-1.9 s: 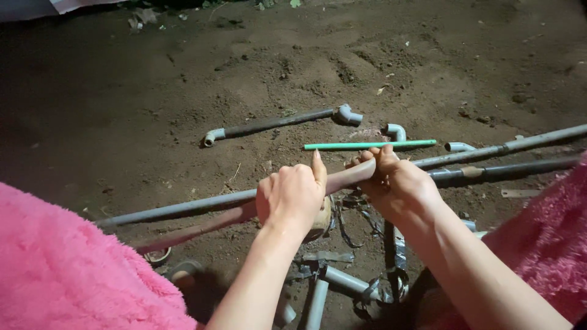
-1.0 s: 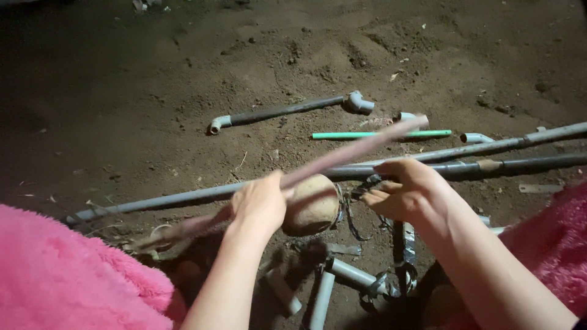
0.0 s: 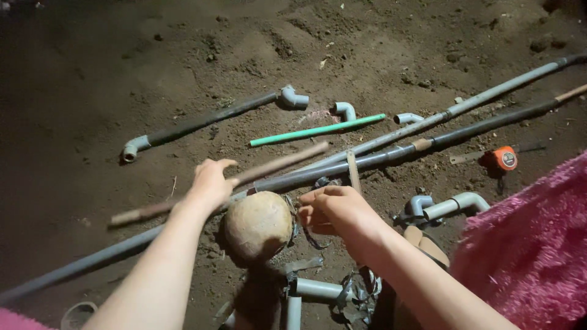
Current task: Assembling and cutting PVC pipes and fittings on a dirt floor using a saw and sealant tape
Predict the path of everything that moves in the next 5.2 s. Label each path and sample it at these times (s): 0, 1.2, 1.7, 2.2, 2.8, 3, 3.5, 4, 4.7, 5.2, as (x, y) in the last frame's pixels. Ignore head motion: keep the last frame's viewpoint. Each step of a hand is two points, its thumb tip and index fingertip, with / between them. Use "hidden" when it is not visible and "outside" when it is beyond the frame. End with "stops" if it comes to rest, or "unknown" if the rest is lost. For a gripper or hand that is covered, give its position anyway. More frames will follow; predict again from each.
pinkish wooden stick: (225, 183) (204, 201) stops
dark gray PVC pipe with socket end: (332, 170) (94, 211) outside outside outside outside outside (52, 254) (156, 252) (166, 230)
dark pipe with wooden rod through it: (495, 123) (392, 151) (356, 173) (368, 159) (380, 153) (379, 154) (376, 147) (389, 182) (371, 214) (371, 214)
left hand: (235, 183)/(235, 166) outside (173, 217)/(73, 201) (160, 190)/(153, 181) (143, 166)/(141, 206) (146, 174)/(144, 208) (136, 166)/(139, 204) (99, 154)/(121, 193) (205, 176)/(214, 204) (207, 156)/(224, 182)
right hand: (306, 202)/(298, 202) (337, 148)/(321, 161) (277, 155)/(273, 161) (286, 136)/(285, 151) (289, 143)/(295, 158) (292, 145)/(295, 158) (301, 134)/(301, 150) (293, 186)/(296, 196) (264, 175)/(261, 171) (262, 152)/(263, 146)

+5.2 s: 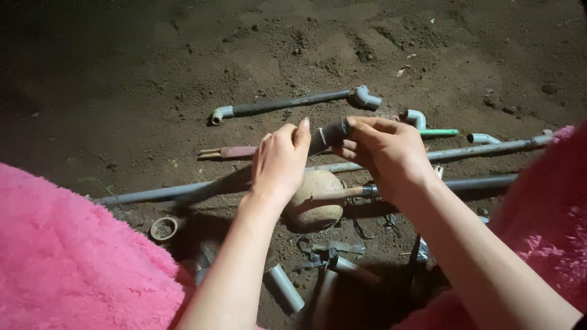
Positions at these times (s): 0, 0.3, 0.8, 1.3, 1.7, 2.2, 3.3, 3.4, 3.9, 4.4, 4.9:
dark gray PVC pipe with socket end: (252, 171) (256, 175) (258, 170) (221, 118) (218, 129) (189, 107) (179, 103) (170, 96) (163, 82) (192, 80) (211, 86)
left hand: (304, 116)/(305, 145) (300, 127)/(301, 144) (276, 140)/(285, 151) (279, 109)/(266, 105) (268, 113)/(256, 102) (278, 108)/(255, 102) (266, 82)/(250, 95) (268, 81)/(246, 93) (260, 80)/(242, 98) (273, 92)/(236, 104) (264, 91)/(230, 105)
right hand: (346, 123)/(345, 122) (343, 133)/(341, 129) (337, 124)/(335, 116) (347, 133)/(335, 130) (329, 120)/(325, 115) (346, 132)/(335, 137) (333, 111)/(324, 113) (334, 112)/(327, 115) (332, 124)/(325, 143) (313, 154)/(302, 143) (312, 159)/(297, 152)

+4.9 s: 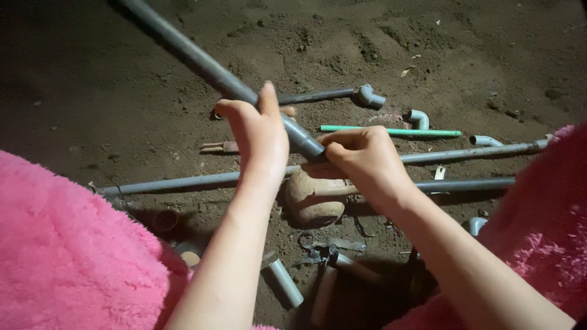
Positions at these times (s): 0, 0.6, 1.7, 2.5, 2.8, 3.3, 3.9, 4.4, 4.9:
dark gray PVC pipe with socket end: (220, 78) (176, 77) (198, 64) (206, 69) (210, 70) (233, 70) (166, 81) (227, 148) (243, 156)
left hand: (273, 85)/(237, 99) (233, 83)/(179, 102) (238, 55)/(186, 61) (236, 53)/(235, 63) (241, 55)/(241, 63) (264, 57)/(250, 50) (202, 68)/(210, 81) (231, 127)/(230, 129) (243, 132)/(250, 134)
right hand: (319, 155)/(304, 147) (291, 159)/(281, 149) (296, 152)/(284, 141) (295, 160)/(283, 154) (299, 157)/(294, 163) (307, 166)/(289, 162) (301, 157)/(283, 138) (295, 143)/(284, 124) (314, 149)/(304, 144)

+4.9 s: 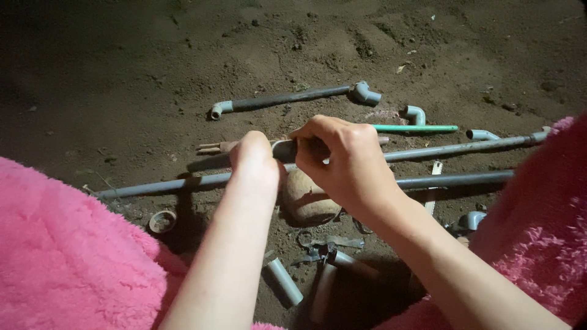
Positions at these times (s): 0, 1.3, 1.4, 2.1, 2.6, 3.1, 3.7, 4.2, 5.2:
dark gray PVC pipe with socket end: (238, 158) (246, 121) (245, 115) (217, 122) (250, 145) (182, 159) (145, 104) (167, 102) (150, 133)
black tape strip: hidden (342, 139) (350, 137) (328, 163) (332, 153) (281, 156) (294, 151) (306, 139) hidden
left hand: (239, 133)/(245, 136) (283, 104)/(259, 132) (283, 108)/(254, 130) (231, 104)/(255, 110) (242, 122)/(259, 115) (185, 130)/(201, 117) (197, 97)/(205, 104) (215, 96)/(222, 106) (205, 106)/(209, 110)
right hand: (308, 149)/(298, 144) (347, 117)/(345, 126) (356, 121)/(353, 128) (329, 147)/(320, 143) (340, 143)/(337, 129) (294, 155)/(281, 157) (291, 147)/(291, 152) (324, 127)/(312, 132) (313, 179)/(322, 185)

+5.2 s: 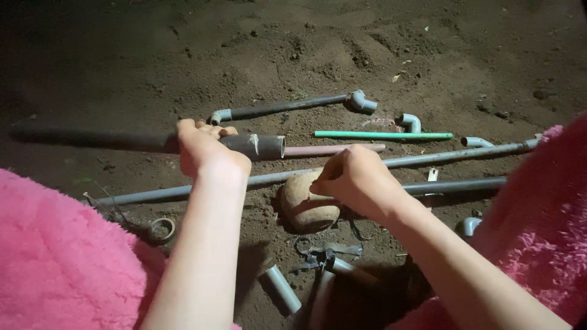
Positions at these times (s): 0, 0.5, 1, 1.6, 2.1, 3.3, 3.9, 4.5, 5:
dark gray PVC pipe with socket end: (151, 141) (174, 135) (176, 121) (188, 107) (242, 121) (268, 124) (285, 116) stops
dark pipe with wooden rod through it: (445, 187) (445, 187) (445, 187) (445, 187) (445, 187) (445, 187) (450, 167) (396, 159) (377, 159)
left hand: (206, 115)/(210, 119) (202, 115)/(206, 121) (209, 99)/(215, 111) (233, 101)/(242, 112) (259, 106)/(253, 115) (318, 136)/(311, 130) (342, 169)/(340, 167) (288, 170)/(285, 152) (296, 160)/(295, 161)
right hand: (312, 186)/(320, 192) (299, 188)/(304, 168) (294, 155)/(293, 167) (294, 160)/(308, 188) (280, 175)/(290, 209) (321, 260)/(338, 254) (344, 197)/(349, 208) (344, 144)/(336, 143) (335, 132)/(333, 138)

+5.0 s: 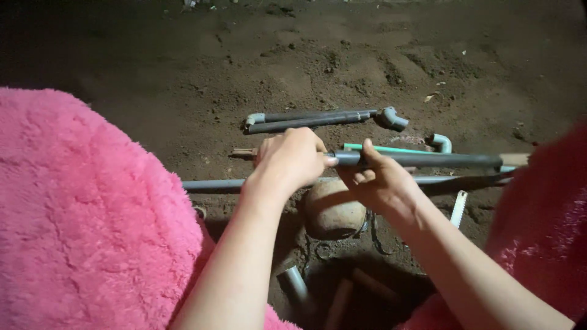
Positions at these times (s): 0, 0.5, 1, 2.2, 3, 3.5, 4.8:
dark pipe with wooden rod through it: (413, 160) (438, 171) (437, 167) (427, 158) (436, 163) (432, 164) (435, 170)
left hand: (331, 159)/(329, 161) (338, 142)/(332, 161) (341, 159)/(349, 150) (327, 133)/(327, 134) (336, 167)/(321, 172) (329, 169)/(321, 170) (328, 178)/(332, 179)
right hand: (366, 140)/(363, 147) (366, 158)/(360, 164) (366, 154)/(364, 161) (346, 156)/(342, 155) (324, 180)/(320, 161) (319, 181)/(318, 180) (344, 146)/(340, 150)

